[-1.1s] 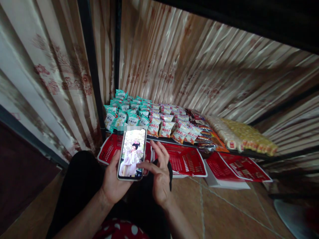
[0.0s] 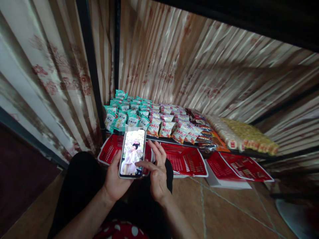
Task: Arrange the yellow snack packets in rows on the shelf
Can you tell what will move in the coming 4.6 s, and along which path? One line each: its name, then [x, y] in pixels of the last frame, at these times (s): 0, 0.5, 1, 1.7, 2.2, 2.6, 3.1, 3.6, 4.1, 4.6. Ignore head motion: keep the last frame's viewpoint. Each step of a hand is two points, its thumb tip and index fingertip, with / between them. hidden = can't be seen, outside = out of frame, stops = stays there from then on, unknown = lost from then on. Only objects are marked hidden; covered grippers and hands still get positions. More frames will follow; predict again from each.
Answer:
right hand: [154, 172]/[136, 164] [152, 172]/[135, 163] [151, 171]/[136, 163] [148, 174]/[133, 166] [165, 145]/[162, 129] [169, 150]/[165, 134] [166, 159]/[157, 144] [166, 173]/[151, 157] [161, 173]/[145, 159] [150, 180]/[138, 165]

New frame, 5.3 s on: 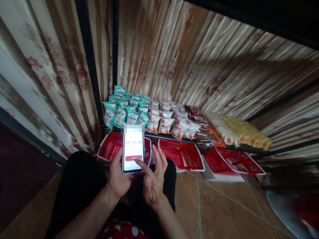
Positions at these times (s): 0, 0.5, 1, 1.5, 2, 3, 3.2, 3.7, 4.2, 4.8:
smartphone: [133, 149] [134, 151] [134, 149] [133, 148] [137, 153] [138, 143] [136, 142] [137, 145] [137, 153] [138, 155]
left hand: [125, 149]/[137, 145] [125, 150]/[136, 147] [125, 148]/[136, 145] [125, 148]/[135, 143] [130, 153]/[135, 147] [131, 142]/[140, 140] [129, 141]/[137, 138] [130, 144]/[136, 140] [129, 152]/[136, 148] [131, 155]/[138, 149]
right hand: [148, 178]/[136, 161] [147, 178]/[136, 162] [148, 174]/[136, 160] [146, 170]/[136, 157] [151, 175]/[139, 162] [149, 158]/[139, 149] [146, 155]/[137, 147] [148, 158]/[139, 147] [151, 170]/[141, 156] [152, 175]/[141, 159]

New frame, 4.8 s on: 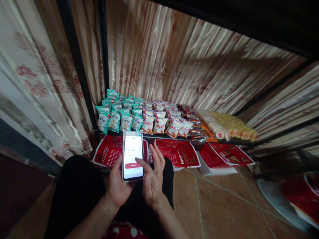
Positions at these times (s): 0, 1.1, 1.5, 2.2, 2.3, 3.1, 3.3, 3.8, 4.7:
smartphone: [133, 157] [122, 151] [125, 153] [126, 153] [126, 153] [128, 151] [127, 151] [125, 151] [125, 153]
left hand: [126, 157]/[133, 150] [114, 151]/[122, 146] [118, 154]/[123, 147] [119, 154]/[126, 147] [119, 152]/[127, 147] [120, 150]/[130, 148] [119, 151]/[128, 148] [118, 151]/[126, 148] [118, 152]/[126, 150]
right hand: [148, 174]/[136, 160] [132, 164]/[124, 151] [136, 168]/[127, 156] [136, 169]/[128, 157] [136, 169]/[128, 157] [123, 164]/[119, 152] [125, 162]/[121, 150] [128, 160]/[123, 149] [125, 162]/[121, 150]

